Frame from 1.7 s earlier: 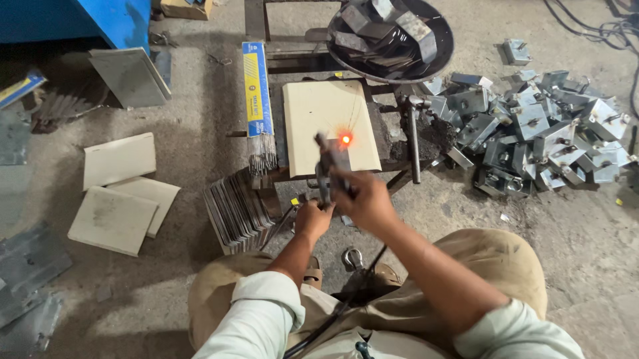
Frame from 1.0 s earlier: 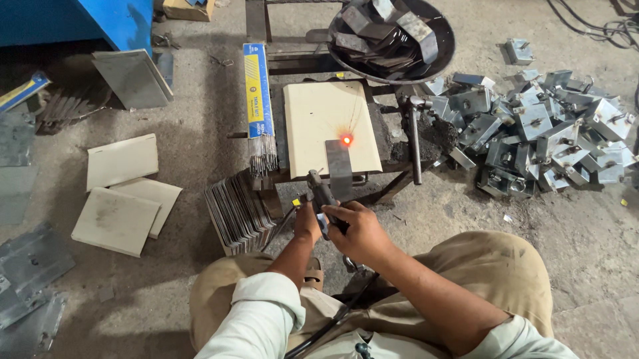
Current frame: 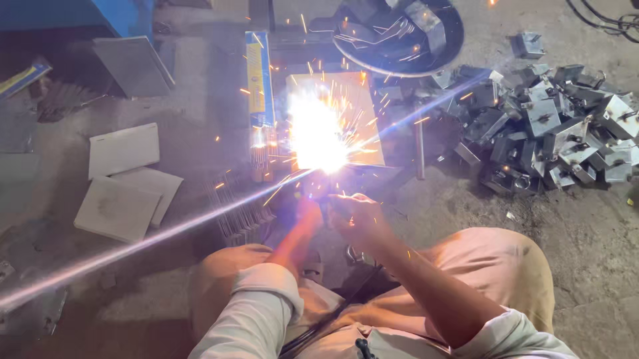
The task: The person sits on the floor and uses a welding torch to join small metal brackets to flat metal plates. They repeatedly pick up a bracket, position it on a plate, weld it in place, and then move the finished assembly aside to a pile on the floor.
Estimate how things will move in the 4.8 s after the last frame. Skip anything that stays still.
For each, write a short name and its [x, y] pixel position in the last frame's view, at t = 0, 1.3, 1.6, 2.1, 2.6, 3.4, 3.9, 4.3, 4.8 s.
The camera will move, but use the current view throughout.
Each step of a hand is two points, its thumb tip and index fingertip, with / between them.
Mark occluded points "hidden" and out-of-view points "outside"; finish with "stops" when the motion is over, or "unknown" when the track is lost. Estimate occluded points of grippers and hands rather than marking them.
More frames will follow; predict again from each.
black welding electrode holder: [326, 193] [327, 191] [328, 191] [428, 146] [380, 186] [381, 189] [376, 187] stops
short welding electrode stub: hidden hidden hidden [418, 93] [360, 158] hidden hidden hidden hidden
left hand: [322, 200]/[319, 194] [322, 199]/[322, 192] [326, 200]/[320, 196] [352, 228]/[337, 206] [346, 240]/[336, 192] stops
right hand: [334, 213]/[328, 197] [333, 209]/[327, 196] [341, 209]/[336, 197] [439, 167]/[435, 143] [368, 208]/[384, 179] [363, 208]/[376, 175] [364, 209]/[381, 177] [362, 210]/[377, 178] [360, 210]/[372, 176]

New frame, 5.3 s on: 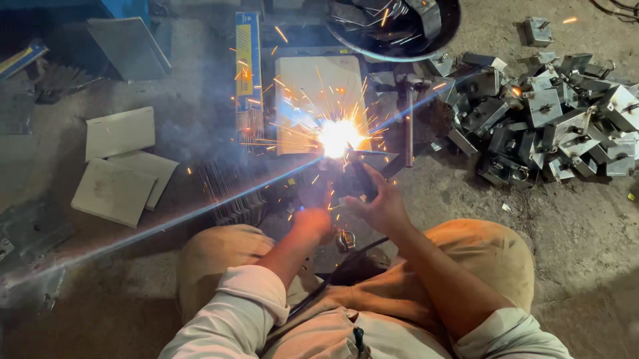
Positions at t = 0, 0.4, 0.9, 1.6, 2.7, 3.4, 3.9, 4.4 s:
black welding electrode holder: [362, 177] [431, 154] [433, 208] [450, 182] [429, 192] [433, 198] [417, 218] [464, 200]
welding electrode rod: hidden hidden hidden [242, 148] [386, 197] [387, 196] [373, 162] [413, 130]
short welding electrode stub: hidden [426, 114] [403, 190] [440, 155] hidden hidden hidden hidden
left hand: [335, 232]/[324, 220] [308, 186]/[297, 175] [242, 141]/[238, 145] [249, 165]/[235, 163] [362, 222]/[366, 208] [361, 214]/[375, 200] [314, 159]/[314, 153] [330, 176]/[324, 182]
right hand: [347, 202]/[366, 164] [448, 161]/[422, 159] [425, 214]/[438, 189] [435, 197]/[454, 181] [416, 206]/[427, 196] [420, 214]/[433, 196] [420, 222]/[410, 208] [432, 213]/[469, 188]

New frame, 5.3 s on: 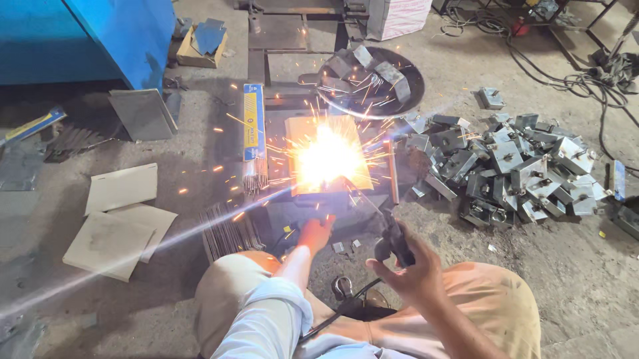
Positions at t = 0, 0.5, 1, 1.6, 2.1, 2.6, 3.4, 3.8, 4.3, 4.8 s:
black welding electrode holder: [395, 239] [326, 261] [307, 253] [300, 248] [302, 246] [302, 243] [303, 260] stops
welding electrode rod: [364, 196] [315, 208] [296, 204] [290, 200] [292, 198] [292, 196] [288, 203] [297, 207] stops
left hand: [334, 218]/[327, 230] [359, 261]/[349, 259] [363, 252]/[353, 248] [364, 256]/[355, 250] [360, 249]/[353, 242] [361, 258]/[354, 250] [362, 261]/[356, 251] [363, 260]/[357, 249] [363, 258]/[359, 246] [361, 268]/[358, 256]
right hand: [370, 263]/[394, 220] [328, 288]/[329, 238] [303, 279]/[302, 231] [297, 273]/[298, 226] [299, 272]/[301, 223] [297, 268]/[298, 222] [301, 285]/[302, 236] [306, 281]/[306, 236] stops

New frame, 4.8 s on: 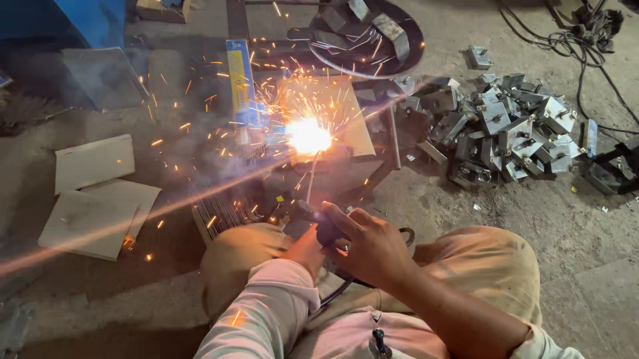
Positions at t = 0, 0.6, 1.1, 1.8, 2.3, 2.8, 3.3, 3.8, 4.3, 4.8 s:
black welding electrode holder: [327, 227] [332, 226] [370, 197] [455, 174] [459, 171] [456, 171] [461, 171] [456, 173] [458, 173] [471, 181]
welding electrode rod: [312, 177] [316, 178] [357, 158] [405, 135] [419, 139] [415, 140] [419, 139] [419, 143] [419, 142] [447, 128]
left hand: [362, 236]/[357, 224] [362, 235]/[358, 223] [347, 241]/[343, 228] [321, 251]/[314, 237] [320, 250]/[318, 237] [319, 250]/[312, 237] [319, 250]/[311, 236] [318, 250]/[310, 241] [332, 226]/[327, 221] [317, 181]/[334, 185]
right hand: [326, 249]/[324, 204] [329, 249]/[329, 202] [354, 221]/[366, 189] [434, 184]/[463, 156] [439, 183]/[459, 156] [438, 183]/[457, 158] [441, 182]/[454, 161] [436, 186]/[452, 162] [441, 186]/[451, 164] [486, 166]/[470, 167]

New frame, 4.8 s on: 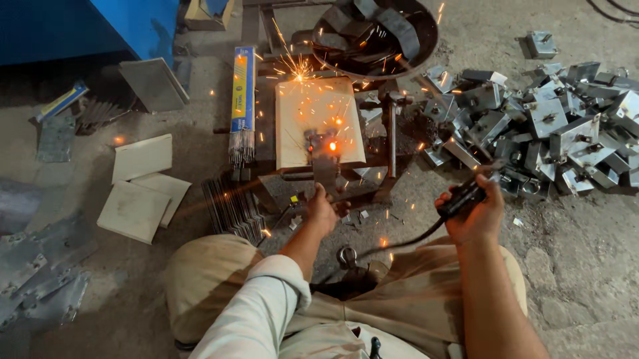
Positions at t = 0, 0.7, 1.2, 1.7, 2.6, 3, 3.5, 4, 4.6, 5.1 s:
black welding electrode holder: [467, 194] [442, 154] [430, 163] [415, 171] [408, 177] [411, 178] [413, 179] [408, 179] [410, 178] [455, 180]
cream metal plate with steel bracket: [318, 123] [339, 150] [334, 154] [330, 153] [327, 153] [326, 153] [325, 154] [327, 152] stops
welding electrode rod: [439, 133] [377, 116] [372, 129] [361, 142] [362, 146] [362, 147] [360, 145] [364, 146] [365, 146] [400, 127]
left hand: [317, 184]/[336, 189] [277, 186]/[291, 200] [267, 179]/[276, 196] [266, 203]/[268, 198] [264, 206]/[269, 203] [264, 205]/[269, 204] [264, 202]/[267, 201] [260, 206]/[264, 202] [264, 201]/[265, 200] [262, 196]/[265, 200]
right hand: [484, 178]/[468, 178] [432, 181]/[447, 150] [420, 183]/[433, 163] [396, 199]/[432, 161] [392, 199]/[421, 163] [391, 198]/[420, 162] [393, 199]/[424, 163] [391, 201]/[420, 162] [391, 200]/[421, 161] [456, 187]/[458, 167]

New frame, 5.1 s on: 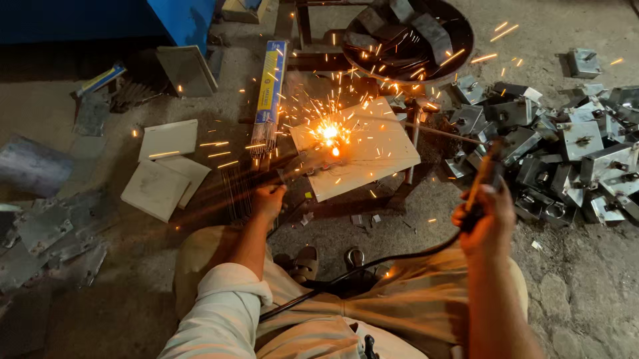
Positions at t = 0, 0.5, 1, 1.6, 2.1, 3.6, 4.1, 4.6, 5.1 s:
black welding electrode holder: [483, 184] [546, 331] [565, 328] [565, 328] [565, 328] [565, 328] hidden hidden hidden
cream metal plate with steel bracket: [355, 149] [356, 155] [377, 130] [625, 212] outside outside hidden hidden hidden
left hand: [284, 186]/[287, 191] [281, 178]/[290, 187] [315, 123]/[318, 131] [553, 124]/[542, 134] [620, 163]/[579, 183] [419, 214]/[405, 199] [267, 248]/[263, 221] [226, 257]/[232, 257] [235, 239]/[229, 243]
right hand: [484, 194]/[487, 174] [564, 314]/[536, 311] [572, 342]/[561, 338] outside/[585, 324] outside outside [630, 301]/[621, 287] [478, 271]/[469, 262] [434, 257]/[436, 255]

